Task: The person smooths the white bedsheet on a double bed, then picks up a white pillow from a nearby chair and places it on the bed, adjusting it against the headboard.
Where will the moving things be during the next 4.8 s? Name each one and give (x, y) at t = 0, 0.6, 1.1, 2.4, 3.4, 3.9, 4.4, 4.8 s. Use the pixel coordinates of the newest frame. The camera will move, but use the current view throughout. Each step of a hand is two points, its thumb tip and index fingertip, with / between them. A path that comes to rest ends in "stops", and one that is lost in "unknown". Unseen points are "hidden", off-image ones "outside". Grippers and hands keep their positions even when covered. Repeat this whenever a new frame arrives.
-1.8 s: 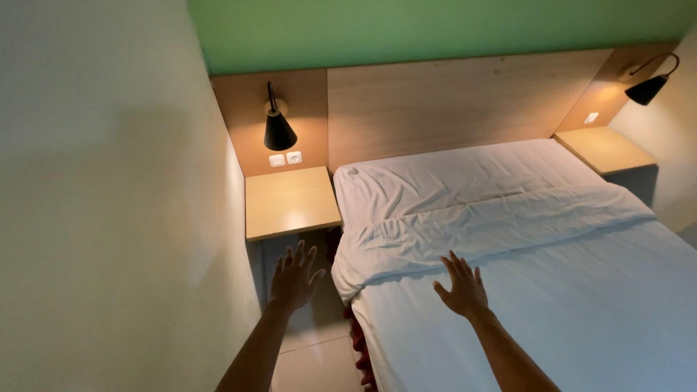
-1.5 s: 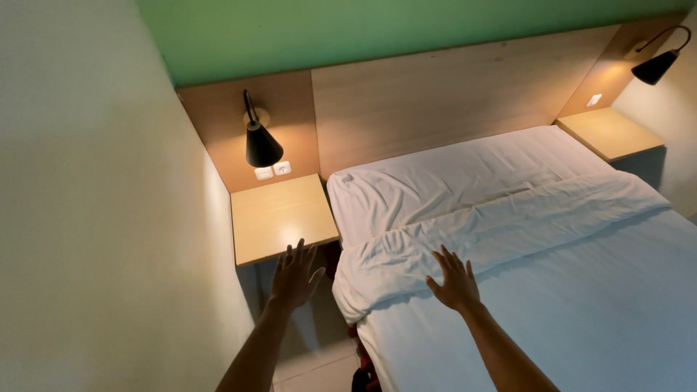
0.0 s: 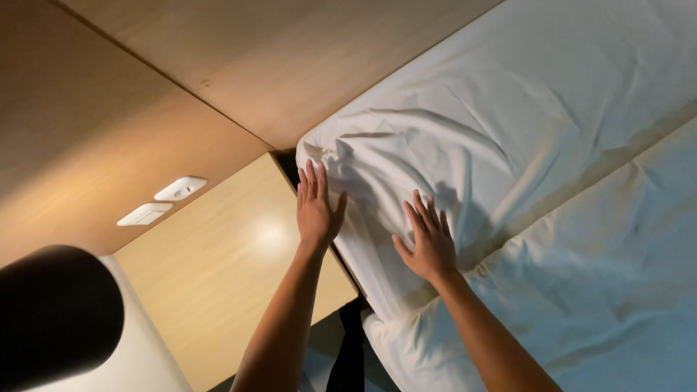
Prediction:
white bedsheet: (495, 136) (496, 110) (484, 108) (460, 104) (434, 143) (429, 143) (438, 134) (441, 132)
left hand: (345, 194)/(322, 165) (331, 150)/(327, 133) (381, 195)/(377, 168) (369, 185)/(361, 159) (332, 235)/(332, 232) (342, 212)/(329, 204) (324, 174)/(319, 161) (347, 189)/(344, 163)
right hand: (395, 237)/(408, 200) (388, 199)/(383, 174) (398, 196)/(400, 171) (354, 136)/(349, 108) (355, 259)/(349, 235) (361, 232)/(357, 205) (360, 220)/(352, 202) (372, 197)/(367, 176)

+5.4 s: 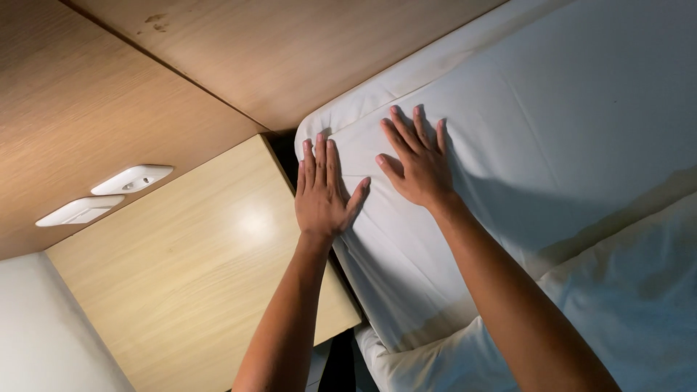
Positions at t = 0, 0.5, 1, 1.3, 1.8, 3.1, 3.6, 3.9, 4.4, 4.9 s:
white bedsheet: (517, 136) (526, 146) (505, 139) (688, 123) stops
left hand: (368, 180)/(326, 139) (350, 179)/(331, 142) (354, 265)/(352, 229) (321, 292)/(315, 257) outside unknown
right hand: (379, 160)/(384, 122) (368, 220)/(376, 179) (375, 291)/(375, 261) (382, 331)/(387, 293) outside unknown

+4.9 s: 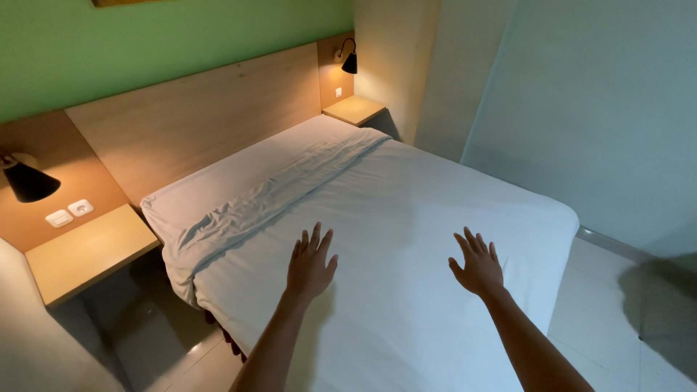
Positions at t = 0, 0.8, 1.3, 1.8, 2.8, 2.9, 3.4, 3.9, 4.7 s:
left hand: (336, 257)/(329, 230) (430, 331)/(418, 298) (544, 329)/(529, 296) (622, 306)/(608, 277) outside outside outside outside outside
right hand: (451, 260)/(457, 234) (550, 321)/(553, 287) (677, 357)/(682, 322) outside outside outside outside outside outside

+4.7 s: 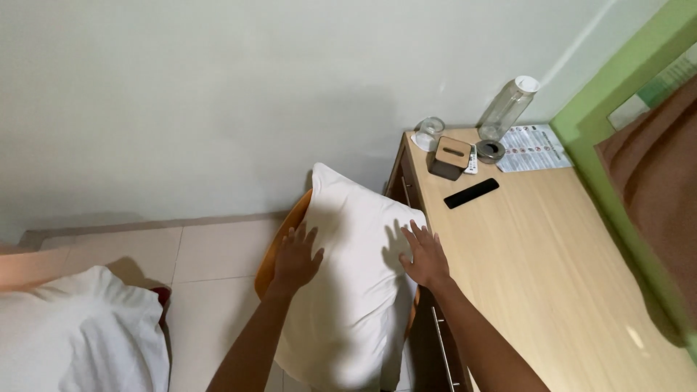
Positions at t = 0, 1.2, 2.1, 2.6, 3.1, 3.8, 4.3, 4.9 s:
white pillow: (351, 278) (352, 241) (341, 214) (329, 199) (315, 208) (308, 210) (313, 212) (322, 215)
left hand: (322, 251)/(314, 227) (339, 255)/(324, 248) (314, 217)/(306, 199) (292, 204)/(286, 181) (308, 212)/(291, 204) (292, 206)/(254, 197) (310, 219)/(288, 210) (318, 216)/(292, 210)
right hand: (402, 257)/(404, 227) (346, 245)/(336, 230) (335, 188)/(322, 180) (318, 172)/(303, 162) (320, 199)/(317, 193) (297, 206)/(282, 182) (320, 214)/(282, 191) (329, 208)/(305, 201)

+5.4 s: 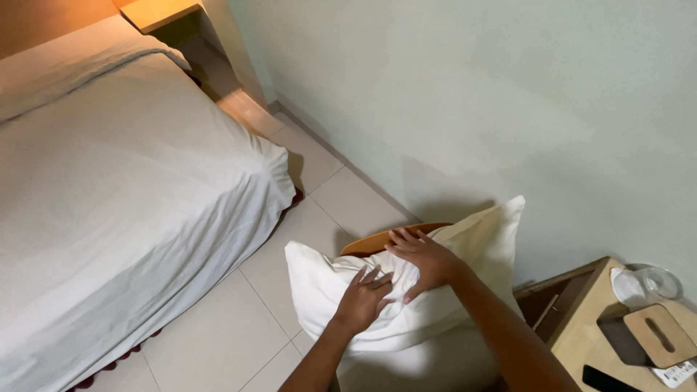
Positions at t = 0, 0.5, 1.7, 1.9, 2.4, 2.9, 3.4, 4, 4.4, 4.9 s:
white pillow: (403, 285) (401, 294) (395, 290) (389, 284) (344, 261) (255, 241) (161, 224) (167, 190) (184, 132) (196, 91)
left hand: (391, 304)/(390, 289) (401, 304)/(392, 255) (375, 282)/(374, 251) (364, 269)/(365, 239) (315, 246)/(315, 212) (229, 220)/(222, 186) (145, 202)/(135, 168) (144, 168)/(135, 136) (165, 121)/(159, 94) (172, 73)/(168, 46)
right hand: (405, 303)/(388, 243) (399, 316)/(393, 269) (411, 276)/(390, 251) (403, 262)/(385, 235) (357, 238)/(339, 209) (276, 212)/(247, 184) (184, 196)/(155, 166) (179, 159)/(154, 130) (202, 115)/(178, 89) (209, 71)/(189, 43)

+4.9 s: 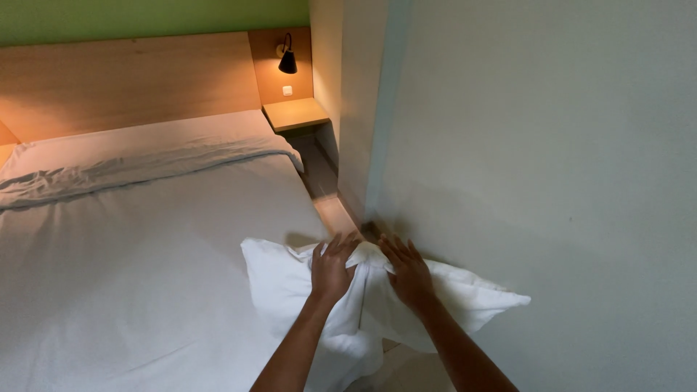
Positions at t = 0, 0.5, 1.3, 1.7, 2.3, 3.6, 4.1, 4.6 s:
white pillow: (372, 296) (373, 239) (367, 181) (366, 163) (344, 143) (285, 91) (260, 82) (244, 79)
left hand: (351, 266)/(359, 241) (356, 232)/(360, 209) (351, 174)/(350, 153) (350, 159)/(347, 138) (329, 139)/(324, 122) (276, 89)/(270, 77) (252, 81)/(246, 71) (235, 79)/(229, 70)
right hand: (390, 271)/(381, 241) (384, 230)/(377, 207) (375, 171)/(365, 151) (371, 152)/(360, 132) (345, 131)/(335, 113) (289, 86)/(277, 74) (264, 78)/(253, 67) (246, 76)/(236, 67)

